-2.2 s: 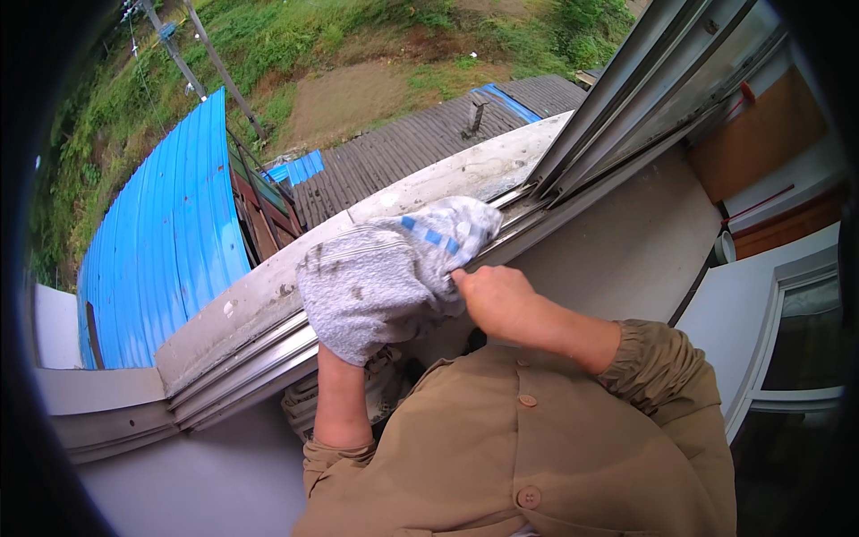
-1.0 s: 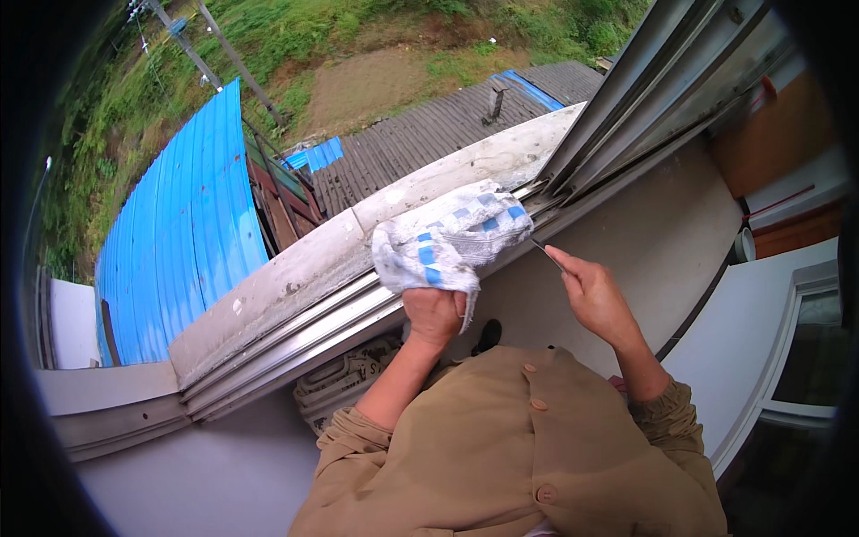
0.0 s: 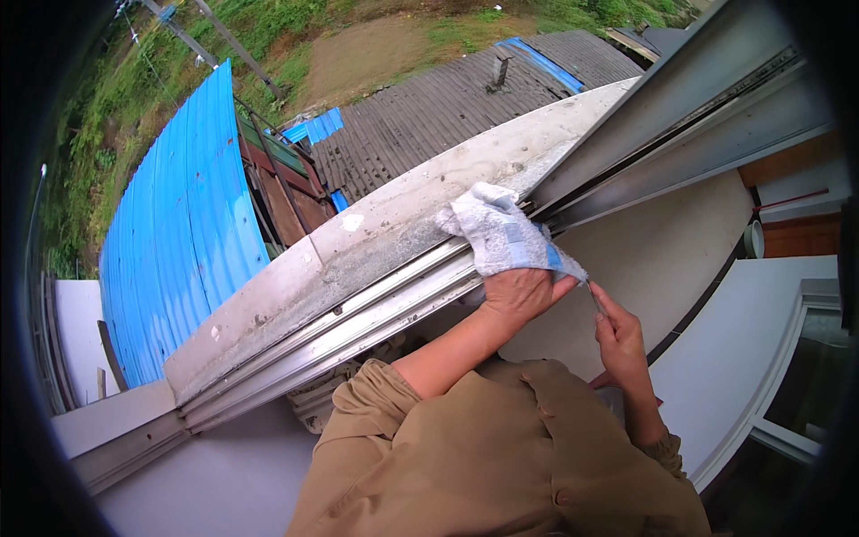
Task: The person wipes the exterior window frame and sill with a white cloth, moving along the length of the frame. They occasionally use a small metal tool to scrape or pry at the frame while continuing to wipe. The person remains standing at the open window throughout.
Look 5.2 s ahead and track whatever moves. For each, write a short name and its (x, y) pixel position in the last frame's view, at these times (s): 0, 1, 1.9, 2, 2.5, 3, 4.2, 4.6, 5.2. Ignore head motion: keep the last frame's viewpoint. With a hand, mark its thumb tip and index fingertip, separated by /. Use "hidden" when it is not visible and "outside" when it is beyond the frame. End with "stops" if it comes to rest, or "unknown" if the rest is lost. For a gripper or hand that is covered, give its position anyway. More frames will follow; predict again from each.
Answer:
white cloth with blue checks: (507, 238) (267, 332) (81, 150) (50, 194) (98, 140) (293, 180) (467, 289) (454, 285) (474, 291)
small thin metal tool: (595, 298) (516, 280) (525, 276) (502, 281) (414, 302) (421, 233) hidden hidden hidden
left hand: (571, 280)/(543, 232) (177, 353)/(195, 288) unknown
right hand: (602, 318)/(596, 288) (553, 309)/(532, 275) (544, 318)/(535, 278) (528, 324)/(516, 283) (456, 338)/(419, 290) (442, 286)/(426, 228) (495, 310)/(501, 280) (474, 283)/(482, 275) (492, 301)/(503, 265)

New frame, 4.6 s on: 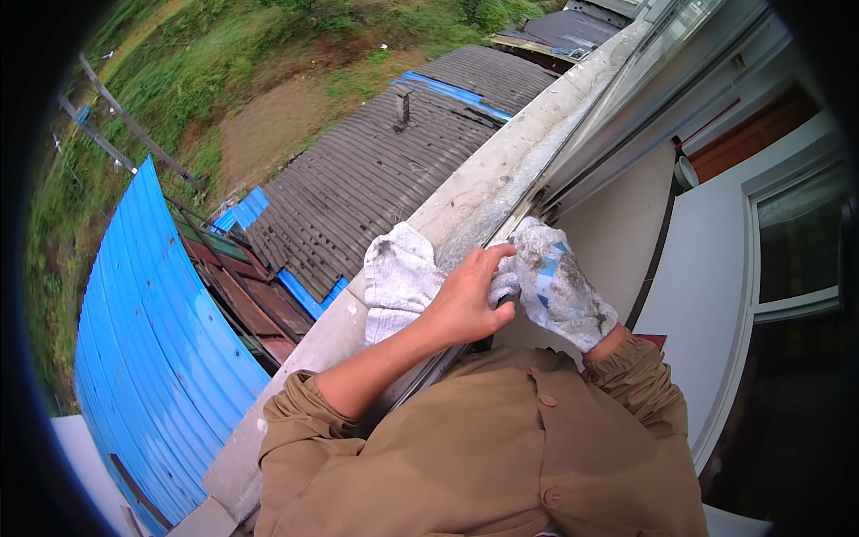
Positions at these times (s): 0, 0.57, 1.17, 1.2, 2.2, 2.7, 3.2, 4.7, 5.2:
white cloth with blue checks: (503, 282) (515, 283) (504, 279) (504, 278) (512, 293) (525, 272) (513, 292) (512, 278) (510, 288)
left hand: (508, 301)/(512, 251) (523, 295)/(529, 252) (531, 287)/(527, 234) (527, 286)/(526, 238) (497, 272)/(513, 255) (510, 242)/(517, 233) (478, 278)/(490, 264) (497, 254)/(496, 250) (481, 278)/(502, 257)
right hand: (518, 274)/(524, 264) (534, 283)/(533, 252) (525, 307)/(525, 267) (525, 307)/(524, 266) (518, 319)/(512, 296) (524, 273)/(520, 253) (507, 302)/(512, 288) (512, 285)/(508, 272) (511, 302)/(507, 294)

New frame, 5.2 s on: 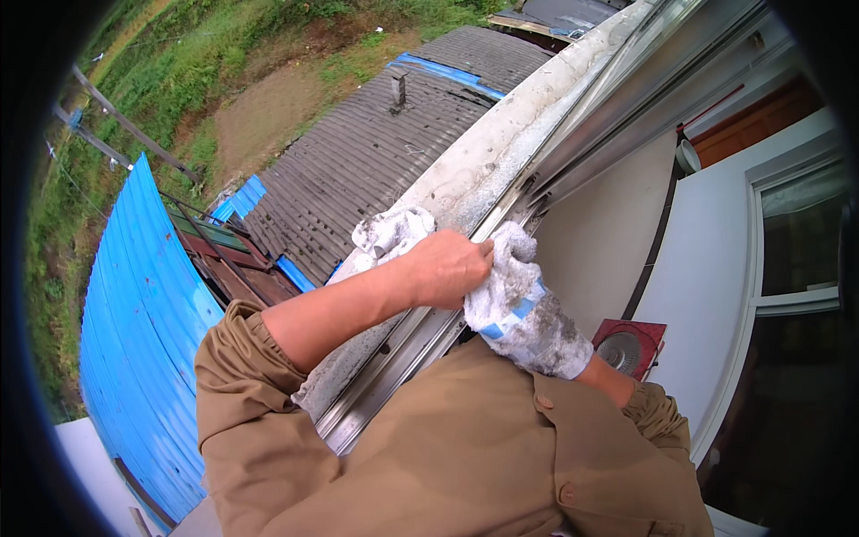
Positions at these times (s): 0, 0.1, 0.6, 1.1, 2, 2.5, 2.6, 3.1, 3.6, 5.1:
white cloth with blue checks: (497, 289) (498, 289) (511, 290) (512, 263) (524, 291) (525, 280) (525, 277) (529, 293) (542, 272) (517, 260)
left hand: (466, 277)/(490, 254) (462, 281)/(481, 259) (484, 270)/(497, 256) (494, 238)/(507, 226) (504, 277)/(528, 255) (503, 257)/(530, 246) (502, 254)/(526, 246) (494, 285)/(528, 255) (535, 271)/(563, 234) (564, 304)/(578, 267)
right hand: (496, 305)/(492, 297) (491, 313)/(486, 305) (517, 313)/(500, 294) (520, 278)/(509, 257) (540, 318)/(530, 297) (532, 301)/(523, 278) (532, 292)/(521, 272) (537, 313)/(522, 296) (576, 304)/(569, 280) (583, 263)/(577, 239)

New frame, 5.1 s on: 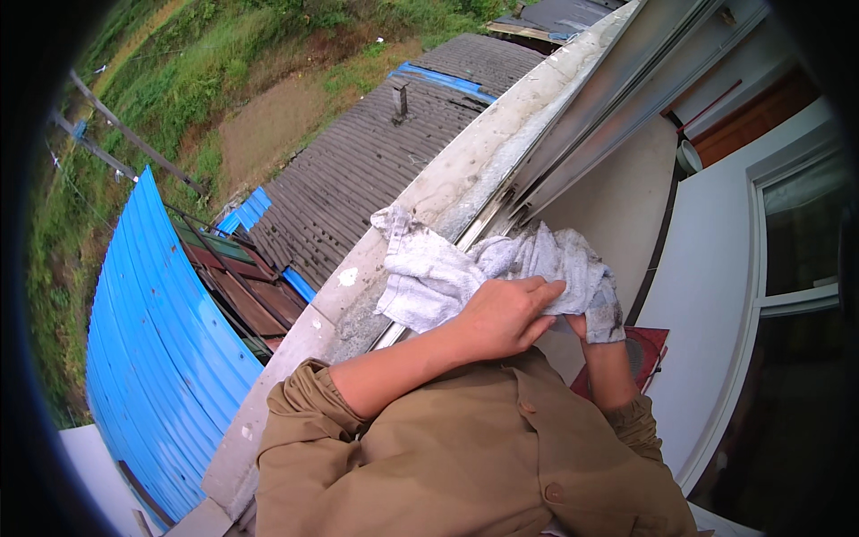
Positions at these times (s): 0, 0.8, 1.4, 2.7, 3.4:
white cloth with blue checks: (499, 271) (548, 297) (554, 299) (585, 303) (580, 268)
left hand: (545, 315)/(559, 277) (461, 227)/(453, 219) (466, 272)/(458, 254) (592, 348)/(592, 293) (580, 275)/(583, 269)
right hand: (569, 272)/(563, 247) (622, 320)/(597, 314) (631, 322)/(603, 323) (671, 332)/(658, 310) (557, 204)/(565, 196)

